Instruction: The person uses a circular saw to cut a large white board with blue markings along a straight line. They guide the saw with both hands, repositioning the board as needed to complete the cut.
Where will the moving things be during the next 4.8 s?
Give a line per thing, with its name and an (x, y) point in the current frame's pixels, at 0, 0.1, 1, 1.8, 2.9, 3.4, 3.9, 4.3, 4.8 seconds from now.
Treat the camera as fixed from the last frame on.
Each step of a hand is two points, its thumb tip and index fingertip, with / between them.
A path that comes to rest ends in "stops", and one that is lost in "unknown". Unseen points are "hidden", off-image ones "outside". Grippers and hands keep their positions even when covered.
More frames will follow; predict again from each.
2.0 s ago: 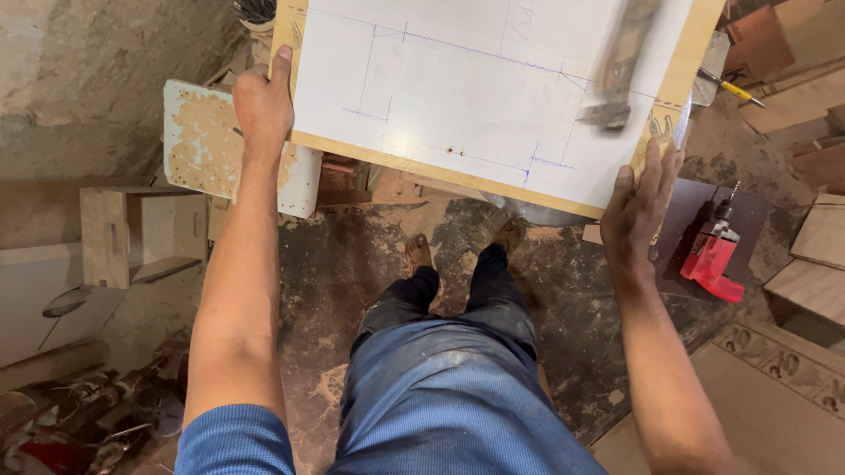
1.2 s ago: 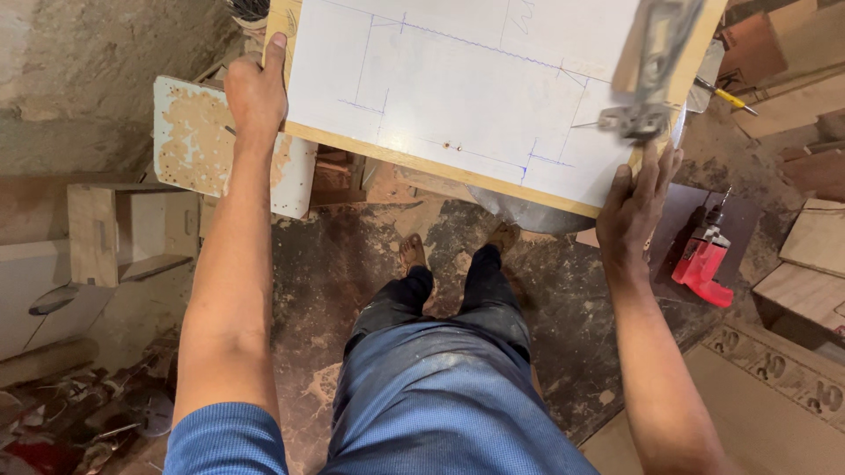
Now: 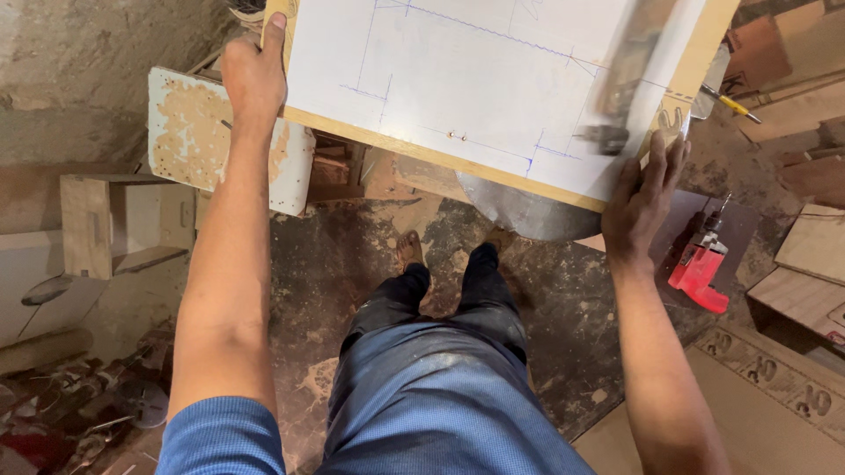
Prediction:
wooden board with white sheet and blue markings: (486, 73) (485, 73) (490, 71) (493, 79) (435, 110) (433, 119) (427, 167) stops
left hand: (277, 17)/(271, 64) (278, 17)/(270, 65) (278, 6)/(270, 56) (275, 21)/(273, 67) (304, 241)/(320, 257) (201, 161)/(217, 156) (242, 305)/(259, 299) (247, 320)/(264, 308) (253, 321)/(269, 302)
right hand: (634, 161)/(659, 135) (636, 161)/(660, 134) (641, 161)/(662, 132) (649, 156)/(674, 127) (688, 111)/(715, 76) (695, 91)/(735, 60) (682, 78)/(714, 53) (620, 168)/(636, 138) (611, 162)/(633, 128)

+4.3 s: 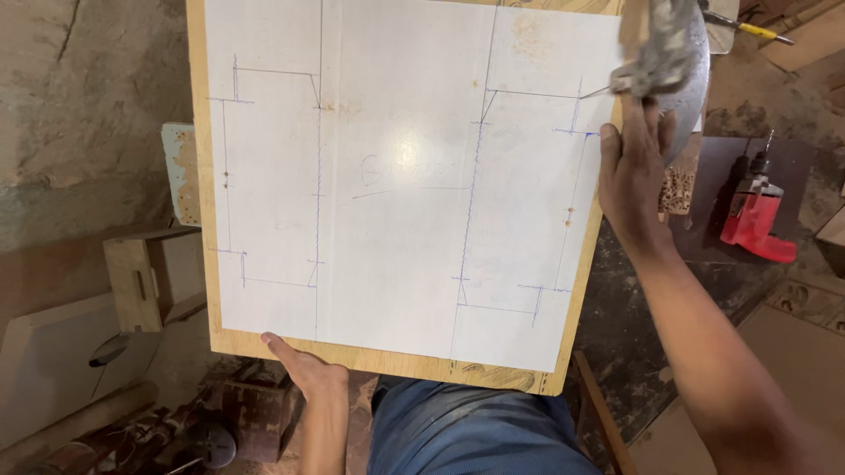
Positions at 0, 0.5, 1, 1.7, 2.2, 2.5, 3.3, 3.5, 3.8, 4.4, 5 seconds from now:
left hand: (260, 339)/(280, 324) (267, 338)/(284, 317) (258, 329)/(277, 309) (268, 347)/(287, 323) (263, 356)/(288, 333) (269, 348)/(290, 327) (258, 329)/(275, 307) (259, 331)/(278, 306) (254, 338)/(273, 315) (275, 339)/(293, 322) (260, 345)/(281, 327)
right hand: (610, 130)/(624, 94) (601, 124)/(620, 83) (604, 121)/(614, 95) (602, 121)/(618, 78) (600, 123)/(622, 78) (602, 120)/(612, 91) (608, 123)/(625, 85) (608, 127)/(623, 100) (608, 119)/(610, 112) (607, 119)/(609, 89) (608, 115)/(622, 76)

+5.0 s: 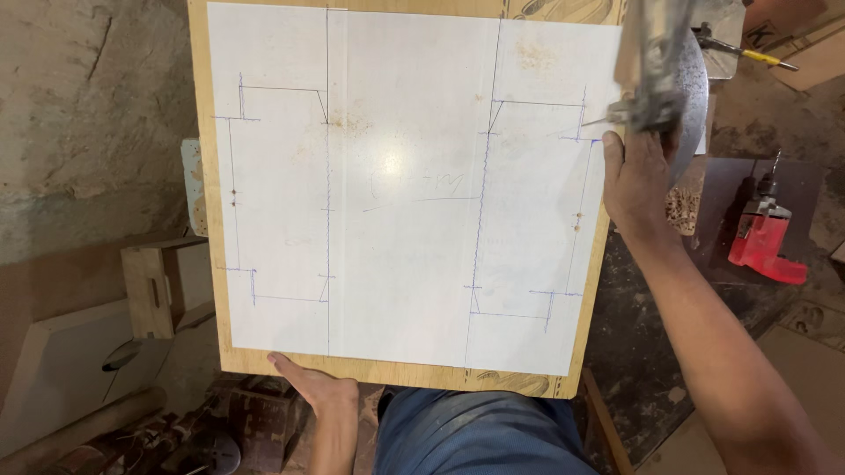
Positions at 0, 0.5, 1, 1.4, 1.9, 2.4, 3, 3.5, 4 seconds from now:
wooden board with white sheet and blue markings: (407, 185) (406, 184) (408, 184) (409, 181) (407, 167) (414, 150) (412, 144) (457, 96) (438, 85)
left hand: (266, 361)/(286, 341) (266, 350)/(287, 328) (270, 353)/(290, 333) (272, 351)/(291, 327) (248, 322)/(266, 301) (405, 331)/(425, 326) (324, 260)/(326, 248) (259, 94)/(261, 101) (223, 27)/(231, 48)
right hand: (610, 139)/(623, 103) (612, 138)/(620, 104) (624, 133)/(628, 101) (620, 127)/(625, 104) (618, 136)/(637, 104) (633, 141)/(643, 116) (624, 166)/(629, 147) (595, 192)/(605, 154) (592, 184)/(634, 154)

